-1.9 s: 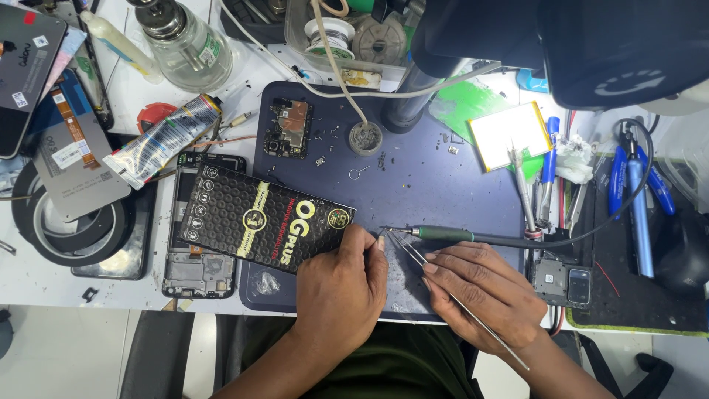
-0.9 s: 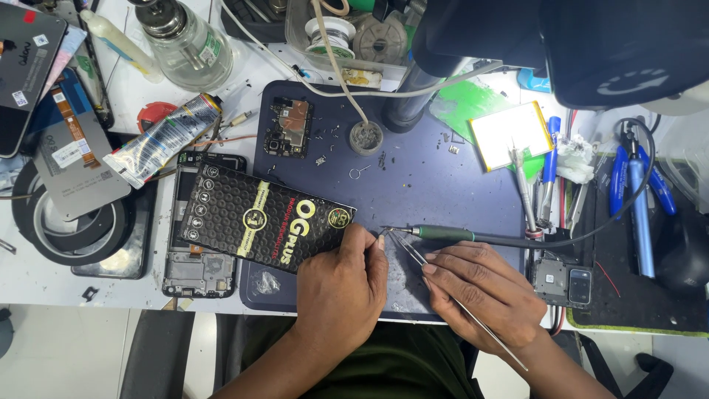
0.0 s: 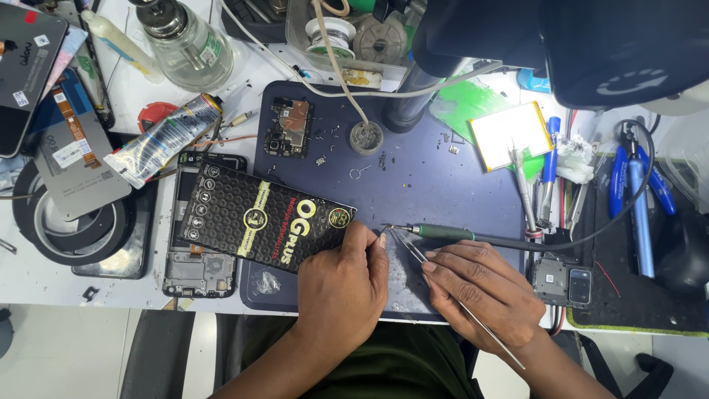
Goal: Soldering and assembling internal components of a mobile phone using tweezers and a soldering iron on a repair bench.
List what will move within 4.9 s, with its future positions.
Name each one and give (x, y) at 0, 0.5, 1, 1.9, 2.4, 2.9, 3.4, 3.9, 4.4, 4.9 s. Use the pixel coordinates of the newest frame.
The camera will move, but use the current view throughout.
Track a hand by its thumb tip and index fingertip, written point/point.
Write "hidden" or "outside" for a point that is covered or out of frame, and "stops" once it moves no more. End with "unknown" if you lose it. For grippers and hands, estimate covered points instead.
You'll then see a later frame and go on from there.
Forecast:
metal tweezers: (456, 298) (456, 298) (456, 299) (479, 297) (459, 308) (481, 304) (500, 282) (462, 279) (489, 288) (487, 282)
black OG Plus box: (267, 222) (267, 222) (267, 222) (260, 228) (252, 233) (253, 229) (231, 210) stops
small black flex cable: (387, 228) (387, 228) (386, 229) (373, 240) (380, 239) (386, 239) (410, 245) (419, 252) (428, 255) (429, 251)
left hand: (380, 241)/(370, 252) (380, 241)/(369, 249) (378, 243)/(369, 250) (367, 256)/(357, 268) (367, 251)/(360, 261) (369, 251)/(366, 257) (398, 247)/(392, 239) (403, 250)/(408, 254) (424, 264)/(424, 250) (425, 263)/(424, 250)
right hand: (422, 277)/(425, 269) (421, 278)/(425, 268) (422, 276)/(425, 268) (441, 271)/(444, 260) (428, 292)/(425, 279) (443, 280)/(446, 267) (453, 267)/(451, 248) (427, 268)/(427, 253) (432, 272)/(436, 259) (430, 267)/(441, 250)

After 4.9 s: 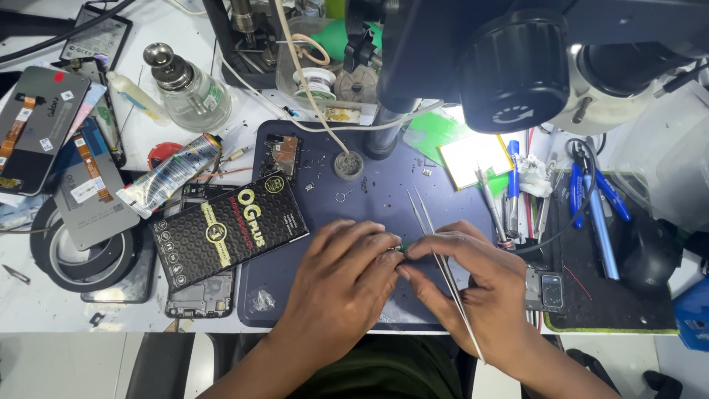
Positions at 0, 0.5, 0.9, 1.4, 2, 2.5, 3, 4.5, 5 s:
metal tweezers: (449, 277) (470, 251) (474, 250) (474, 251) (476, 253) (464, 282) (471, 271) (464, 293) (450, 306)
small black flex cable: (401, 255) (404, 264) (402, 263) (399, 261) (396, 260) (402, 269) hidden (374, 244) (384, 242)
left hand: (399, 267)/(398, 256) (402, 274)/(397, 264) (382, 277)/(400, 259) (391, 271)/(393, 267) (382, 270)/(383, 253) (391, 276)/(387, 265) (376, 269)/(378, 265) (371, 255)/(362, 274) (375, 251)/(364, 278)
right hand: (402, 268)/(409, 253) (416, 255)/(426, 244) (421, 252)/(430, 241) (419, 253)/(428, 240) (422, 251)/(429, 240) (419, 277)/(429, 266) (421, 263)/(420, 241) (440, 286)/(435, 256) (420, 293)/(427, 277)

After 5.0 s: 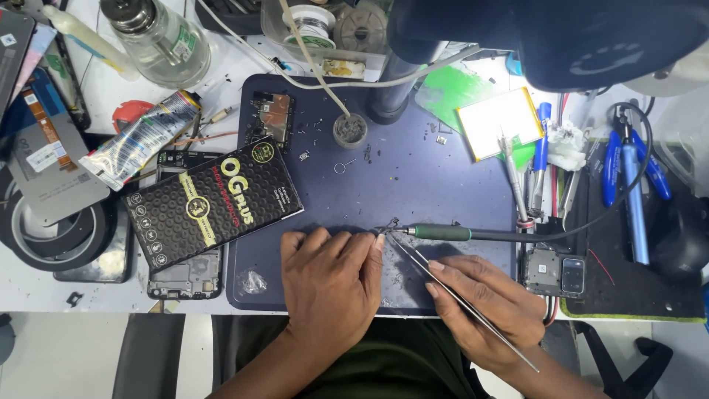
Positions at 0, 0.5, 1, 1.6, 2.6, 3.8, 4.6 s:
metal tweezers: (464, 303) (450, 310) stops
right hand: (429, 285)/(439, 268) (416, 286)/(422, 271) stops

